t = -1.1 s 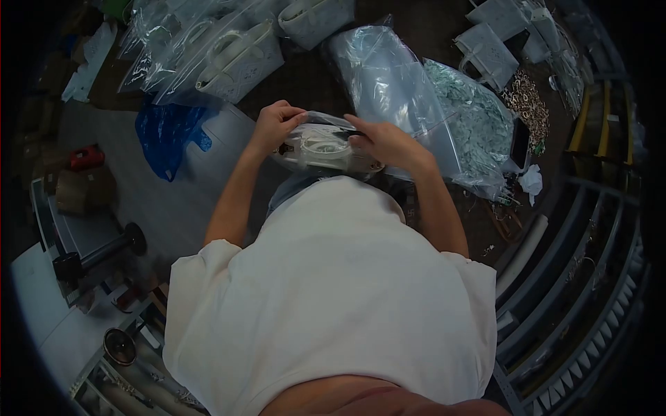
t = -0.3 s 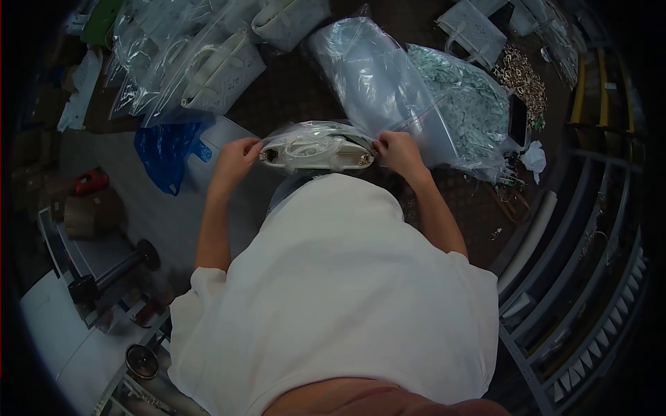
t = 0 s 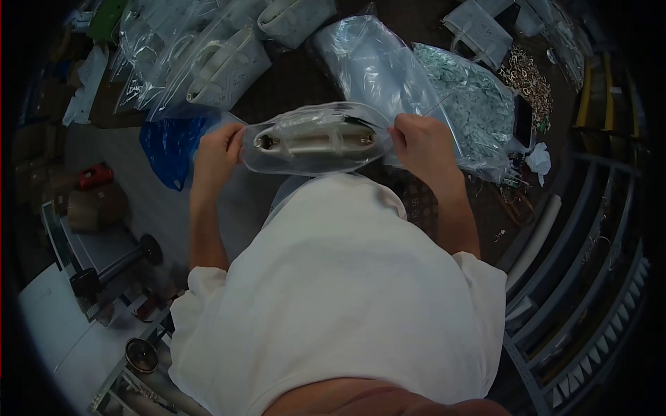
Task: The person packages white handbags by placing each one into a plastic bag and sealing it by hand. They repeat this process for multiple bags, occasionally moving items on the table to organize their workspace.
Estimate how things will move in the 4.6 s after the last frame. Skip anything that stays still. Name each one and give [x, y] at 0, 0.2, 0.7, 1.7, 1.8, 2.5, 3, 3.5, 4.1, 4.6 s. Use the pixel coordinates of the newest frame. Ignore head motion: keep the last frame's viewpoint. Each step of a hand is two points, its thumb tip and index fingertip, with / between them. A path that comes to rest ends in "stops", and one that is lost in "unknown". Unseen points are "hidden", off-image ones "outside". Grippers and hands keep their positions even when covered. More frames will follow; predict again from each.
white handbag in clear plastic bag: [315, 139] [312, 140] [309, 125] [305, 121] [302, 120] [319, 126] [314, 127] [319, 128] [259, 82] [259, 84]
empty clear plastic bag: hidden hidden hidden hidden hidden hidden hidden hidden [390, 95] [440, 124]
left hand: [245, 131]/[248, 132] [229, 124]/[232, 122] [224, 126]/[233, 114] [372, 123]/[375, 119] [377, 125]/[381, 121] [301, 108]/[305, 104] [226, 110]/[226, 107] [290, 108]/[292, 86] [236, 74]/[227, 61] [320, 105]/[324, 89]
right hand: [391, 130]/[405, 134] [399, 126]/[410, 131] [396, 127]/[398, 111] [395, 130]/[399, 124] [394, 130]/[396, 125] [407, 125]/[410, 124] [406, 114]/[408, 113] [406, 116]/[408, 107] [424, 150]/[428, 144] [499, 141]/[495, 146]

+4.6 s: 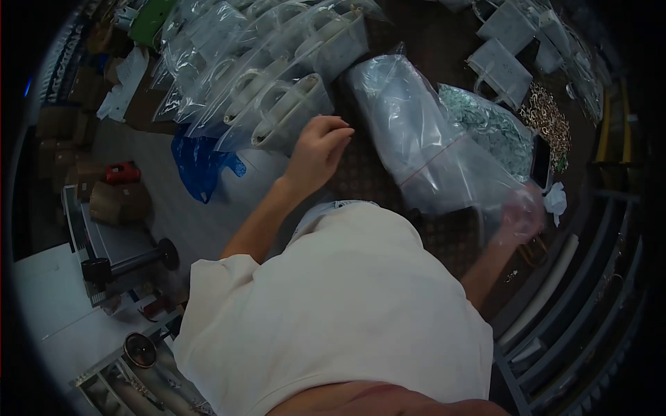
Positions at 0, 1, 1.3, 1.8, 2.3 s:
empty clear plastic bag: [458, 166] [414, 105] [410, 90] [418, 122] [404, 122]
left hand: [348, 144]/[352, 129] [383, 82]/[386, 82] [344, 52]/[342, 45] [419, 152]/[419, 150] [376, 93]/[376, 98]
right hand: [513, 183]/[510, 188] [433, 135]/[426, 138] [455, 134]/[449, 138] [419, 146]/[417, 150] [413, 162]/[416, 168]

